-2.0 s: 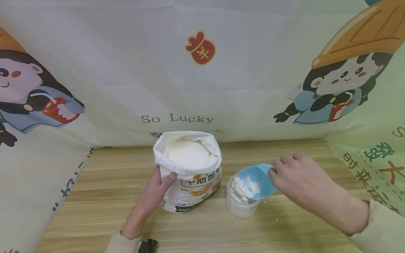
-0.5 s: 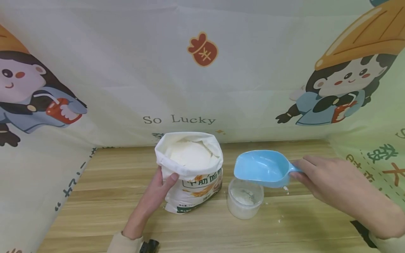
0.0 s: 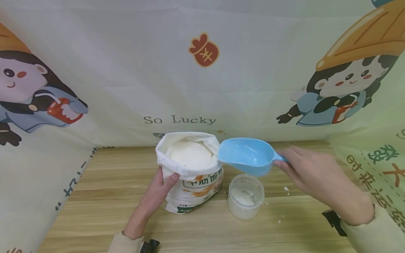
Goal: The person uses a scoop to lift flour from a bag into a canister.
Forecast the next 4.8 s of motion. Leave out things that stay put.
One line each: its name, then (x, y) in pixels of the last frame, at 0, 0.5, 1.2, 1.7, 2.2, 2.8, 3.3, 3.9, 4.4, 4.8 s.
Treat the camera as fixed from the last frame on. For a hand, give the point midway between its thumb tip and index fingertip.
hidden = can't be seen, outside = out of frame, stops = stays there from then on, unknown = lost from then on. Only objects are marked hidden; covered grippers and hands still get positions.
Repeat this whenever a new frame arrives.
blue plastic scoop: (250, 156) (234, 149) (213, 148) (207, 153) (208, 156) (204, 158) (199, 158) (195, 155) stops
right hand: (266, 160) (250, 153) (232, 150) (222, 149) (226, 153) (220, 154) (215, 153) (211, 153) (205, 154) (207, 153)

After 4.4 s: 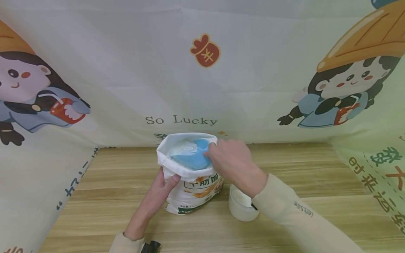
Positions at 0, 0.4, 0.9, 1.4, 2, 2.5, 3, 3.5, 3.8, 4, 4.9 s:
blue plastic scoop: (194, 155) (194, 155) (194, 154) (194, 153) (196, 152) (199, 150) (201, 149) (202, 148) (207, 145) (211, 142) (245, 153)
right hand: (206, 155) (208, 154) (210, 156) (209, 156) (212, 155) (215, 155) (217, 155) (219, 154) (224, 152) (229, 151) (259, 162)

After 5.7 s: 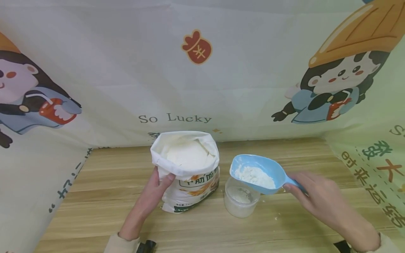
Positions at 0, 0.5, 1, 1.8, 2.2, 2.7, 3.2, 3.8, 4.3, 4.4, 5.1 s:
blue plastic scoop: (261, 174) (268, 181) (268, 183) (266, 183) (265, 183) (266, 182) (263, 181) (260, 180) (259, 179) (260, 179) (259, 159)
right hand: (272, 178) (280, 183) (282, 181) (278, 181) (275, 177) (273, 179) (271, 177) (274, 173) (272, 174) (270, 177) (279, 164)

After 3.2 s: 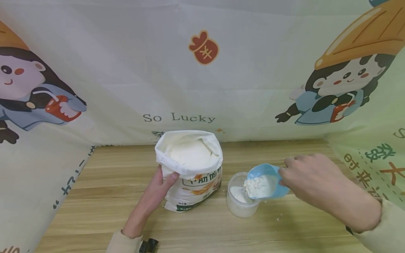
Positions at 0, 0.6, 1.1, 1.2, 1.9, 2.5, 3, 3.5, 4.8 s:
blue plastic scoop: (266, 181) (263, 180) (262, 179) (263, 180) (263, 160) (235, 141) (216, 141) (208, 145) (205, 154)
right hand: (274, 178) (277, 173) (275, 175) (273, 178) (283, 165) (258, 149) (233, 139) (226, 139) (223, 145)

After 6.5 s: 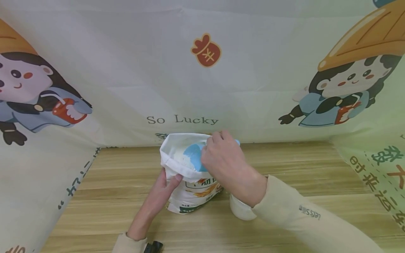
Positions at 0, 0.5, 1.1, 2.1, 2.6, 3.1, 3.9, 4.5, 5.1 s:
blue plastic scoop: (198, 157) (197, 157) (196, 157) (198, 156) (196, 157) (197, 157) (200, 153) (203, 149) (211, 147)
right hand: (211, 153) (212, 152) (205, 155) (209, 154) (206, 155) (210, 156) (216, 154) (220, 152) (228, 150)

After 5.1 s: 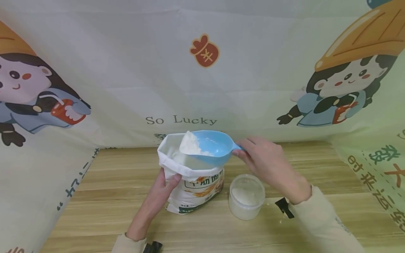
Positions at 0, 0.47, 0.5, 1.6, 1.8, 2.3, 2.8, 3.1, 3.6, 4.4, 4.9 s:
blue plastic scoop: (210, 147) (216, 147) (216, 147) (242, 152) (250, 156) (266, 167) (272, 178) (273, 183) (273, 185) (270, 183) (268, 184)
right hand: (227, 150) (233, 152) (233, 152) (256, 157) (264, 160) (279, 169) (284, 177) (286, 180) (287, 180) (280, 177) (275, 178)

